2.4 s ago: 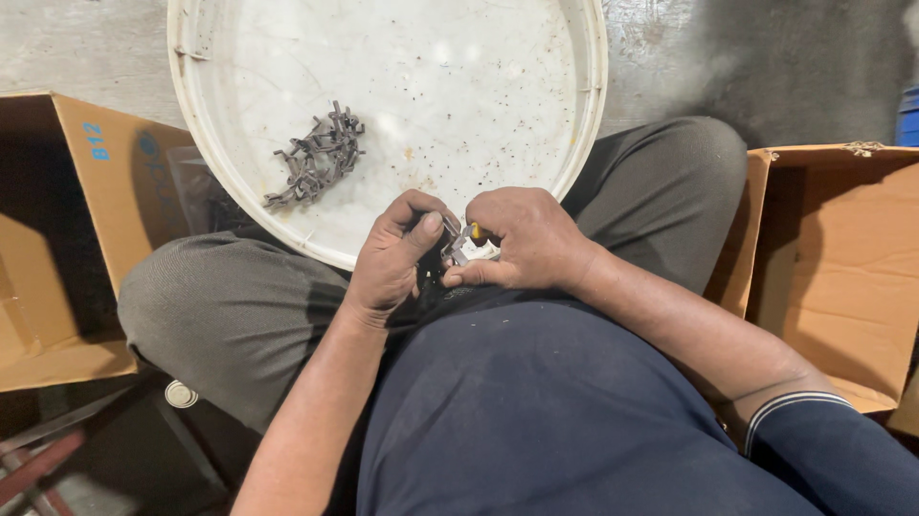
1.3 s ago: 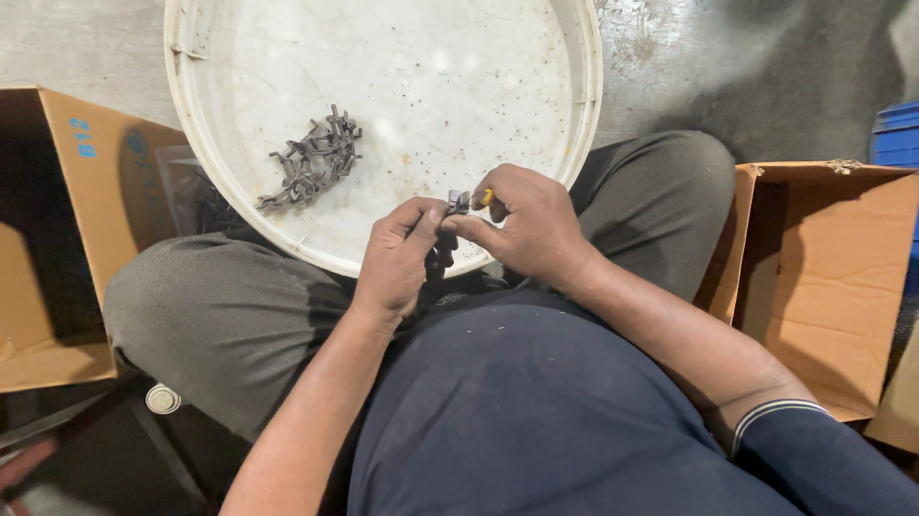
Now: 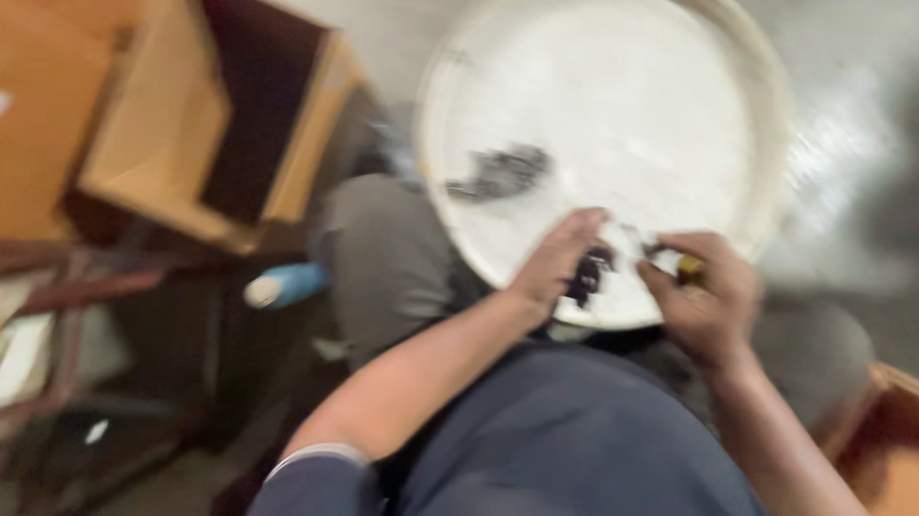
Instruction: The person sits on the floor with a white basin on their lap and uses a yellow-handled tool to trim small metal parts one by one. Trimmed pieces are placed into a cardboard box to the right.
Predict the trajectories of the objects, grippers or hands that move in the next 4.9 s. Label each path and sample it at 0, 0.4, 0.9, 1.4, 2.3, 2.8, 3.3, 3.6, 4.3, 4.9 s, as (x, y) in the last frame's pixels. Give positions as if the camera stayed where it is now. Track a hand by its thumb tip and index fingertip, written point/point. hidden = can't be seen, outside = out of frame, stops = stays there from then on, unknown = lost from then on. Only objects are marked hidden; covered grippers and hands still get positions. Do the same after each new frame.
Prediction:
yellow-handled trimming knife: (688, 267) (667, 267) (616, 304) (638, 223) (641, 183) (650, 180) (637, 187) (623, 187) (617, 196) (612, 198)
small bunch of grey metal parts: (589, 269) (459, 188) hidden hidden hidden hidden hidden hidden hidden hidden
pile of grey metal parts: (503, 172) (503, 172) (503, 172) (529, 155) (579, 149) (603, 139) stops
left hand: (594, 215)/(611, 216) (466, 183)/(461, 153) (266, 146)/(229, 111) (484, 202)/(492, 127) (595, 219)/(592, 121) (608, 147)/(604, 152) (593, 138)/(583, 156) (593, 139)/(578, 158) (604, 146)/(584, 166) (607, 145)/(586, 167)
right hand: (632, 259)/(655, 233) (625, 270)/(640, 242) (604, 323)/(599, 291) (627, 240)/(624, 215) (610, 201)/(604, 176) (627, 173)/(622, 173) (592, 200)/(627, 188) (587, 202)/(621, 203) (578, 204)/(620, 220) (577, 200)/(616, 228)

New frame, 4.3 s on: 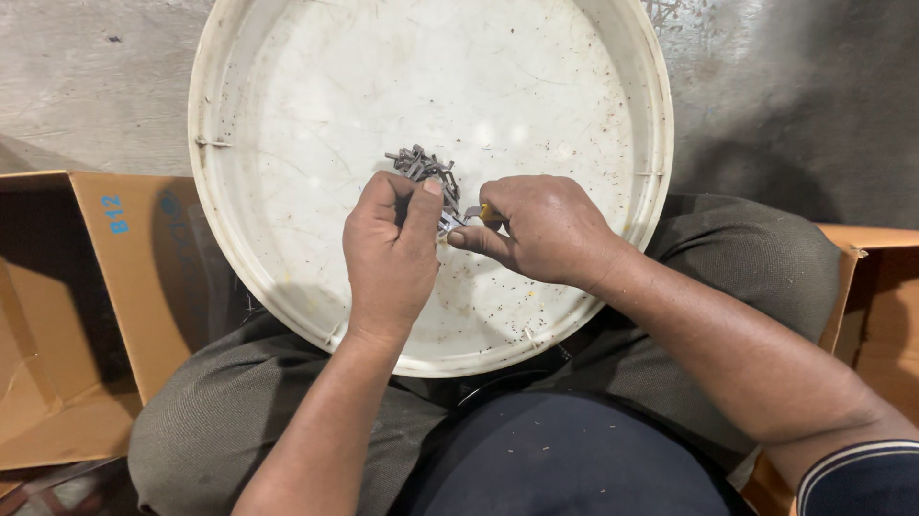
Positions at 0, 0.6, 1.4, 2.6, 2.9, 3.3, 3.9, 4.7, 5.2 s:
yellow-handled trimming knife: (487, 212) (484, 215) (512, 158) (486, 202) (485, 207) (498, 192) (513, 171) (497, 195) (497, 203)
small grey metal part: (448, 225) (450, 222) (439, 222) (452, 217) (451, 216) (442, 215) (445, 205) (444, 197) (452, 199)
left hand: (434, 183)/(429, 209) (432, 184)/(429, 212) (421, 180)/(423, 203) (430, 187)/(429, 213) (427, 187)/(427, 214) (412, 190)/(418, 210) (420, 190)/(427, 205) (420, 197)/(432, 173) (439, 204)/(448, 179)
right hand: (450, 245)/(506, 230) (447, 241)/(508, 238) (479, 174)/(493, 195) (459, 229)/(505, 220) (458, 229)/(503, 224) (465, 236)/(491, 218) (482, 187)/(477, 183) (460, 235)/(508, 212) (461, 230)/(517, 225)

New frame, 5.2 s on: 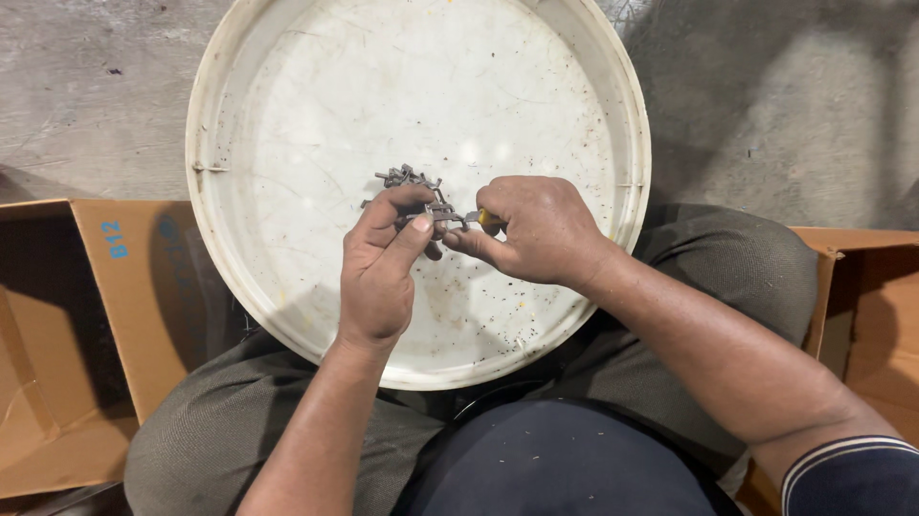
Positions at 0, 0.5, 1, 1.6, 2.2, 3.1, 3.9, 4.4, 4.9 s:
yellow-handled trimming knife: (482, 216) (486, 220) (487, 207) (489, 207) (488, 212) (487, 216) (443, 223) (452, 208) (409, 231)
left hand: (425, 220)/(433, 196) (425, 221)/(431, 196) (430, 227)/(433, 227) (430, 229)/(433, 228) (426, 228)/(431, 228) (418, 226)/(425, 229) unknown
right hand: (449, 244)/(503, 237) (447, 234)/(507, 239) (448, 232)/(504, 222) (447, 236)/(506, 219) (446, 235)/(507, 226) (443, 232)/(499, 227) (431, 244)/(446, 251) (438, 228)/(428, 230) (405, 258)/(387, 246)

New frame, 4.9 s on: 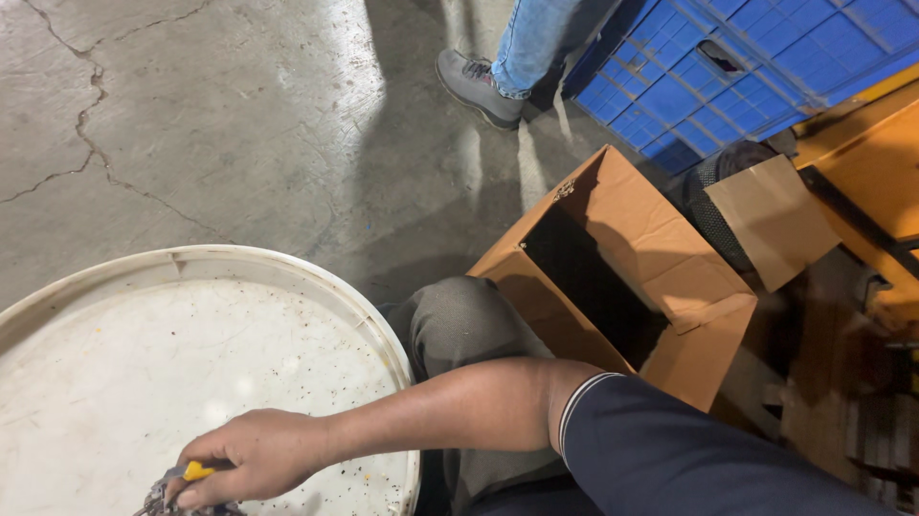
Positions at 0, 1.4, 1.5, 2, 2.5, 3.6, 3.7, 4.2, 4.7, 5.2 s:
yellow-handled trimming knife: (197, 470) (226, 445) (226, 448) (229, 451) (226, 451) (236, 461) (221, 449) (221, 442) (204, 463) (204, 472)
small grey metal part: hidden (212, 471) (214, 470) (219, 472) (222, 471) (216, 479) (209, 479) (219, 485) (182, 481) (188, 483)
left hand: (126, 472)/(129, 459) (174, 457)/(197, 465) (178, 456)/(200, 463) (189, 454)/(206, 462) (190, 453)/(207, 463) (180, 461)/(198, 470) (173, 466)/(193, 470) (195, 456)/(210, 467) (147, 466)/(167, 476) (152, 462)/(173, 477)
right hand: (197, 506)/(187, 498) (227, 510)/(249, 440) (226, 515)/(251, 441) outside/(259, 441) outside/(255, 443) (233, 515)/(259, 451) (218, 509)/(230, 459) (215, 480)/(230, 469) (204, 477)/(174, 468) (209, 480)/(189, 474)

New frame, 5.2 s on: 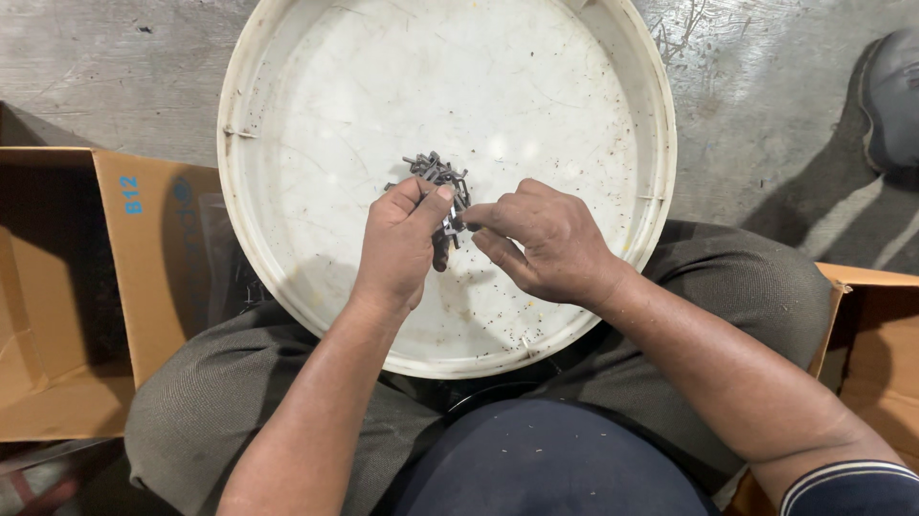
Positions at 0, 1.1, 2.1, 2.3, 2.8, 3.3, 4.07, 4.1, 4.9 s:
yellow-handled trimming knife: (478, 228) (500, 204) (497, 226) (497, 229) (502, 234) (513, 206) (514, 211) (515, 208) (485, 204)
small grey metal part: (452, 224) (468, 236) (473, 241) (473, 240) (466, 234) (479, 208) (480, 208) (481, 208) (323, 182)
left hand: (447, 185)/(448, 209) (466, 200)/(468, 213) (457, 204)/(467, 210) (457, 204)/(466, 211) (448, 195)/(457, 201) (460, 202)/(470, 222) (456, 203)/(466, 225) (455, 204)/(465, 224) (343, 174)/(343, 160)
right hand: (476, 237)/(468, 219) (476, 218)/(478, 228) (465, 288)/(507, 240) (463, 285)/(511, 245) (468, 279)/(515, 242) (467, 234)/(528, 227) (471, 240)/(526, 229) (472, 241)/(524, 226) (471, 218)/(472, 192)

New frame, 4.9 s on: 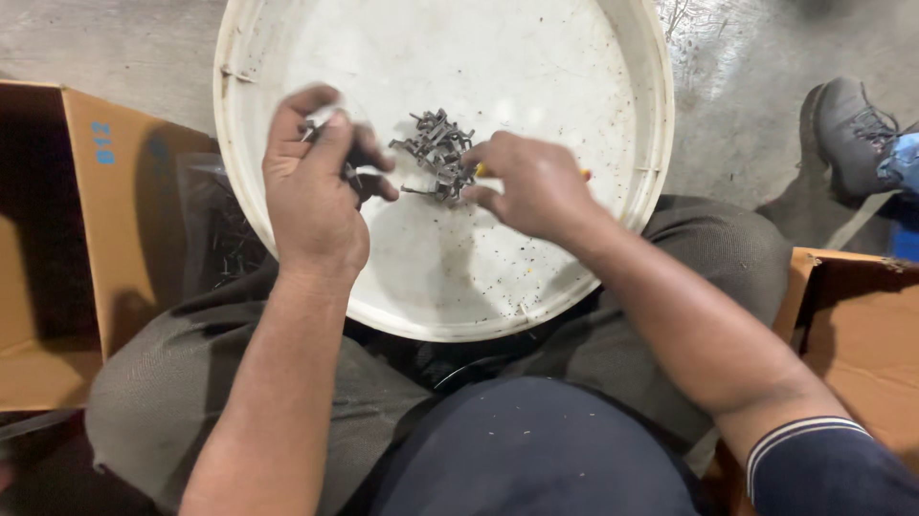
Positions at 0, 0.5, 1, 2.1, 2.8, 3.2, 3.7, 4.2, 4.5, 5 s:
yellow-handled trimming knife: (484, 171) (509, 156) (509, 174) (494, 168) (520, 141) (504, 164) (491, 184) (493, 189) (497, 181) (502, 174)
left hand: (339, 118)/(341, 103) (447, 191)/(438, 141) (437, 147)/(445, 152) (469, 172)/(454, 198) (465, 160)/(458, 175) (432, 150)/(445, 148) (447, 176)/(459, 172) (451, 176)/(462, 178) (442, 169)/(453, 172) (446, 172)/(456, 184)
right hand: (468, 185)/(472, 158) (478, 175)/(491, 164) (476, 189)/(476, 176) (470, 175)/(472, 186) (496, 140)/(487, 166) (469, 172)/(477, 157) (449, 213)/(504, 201) (449, 205)/(509, 208) (451, 198)/(510, 197) (457, 193)/(516, 192)

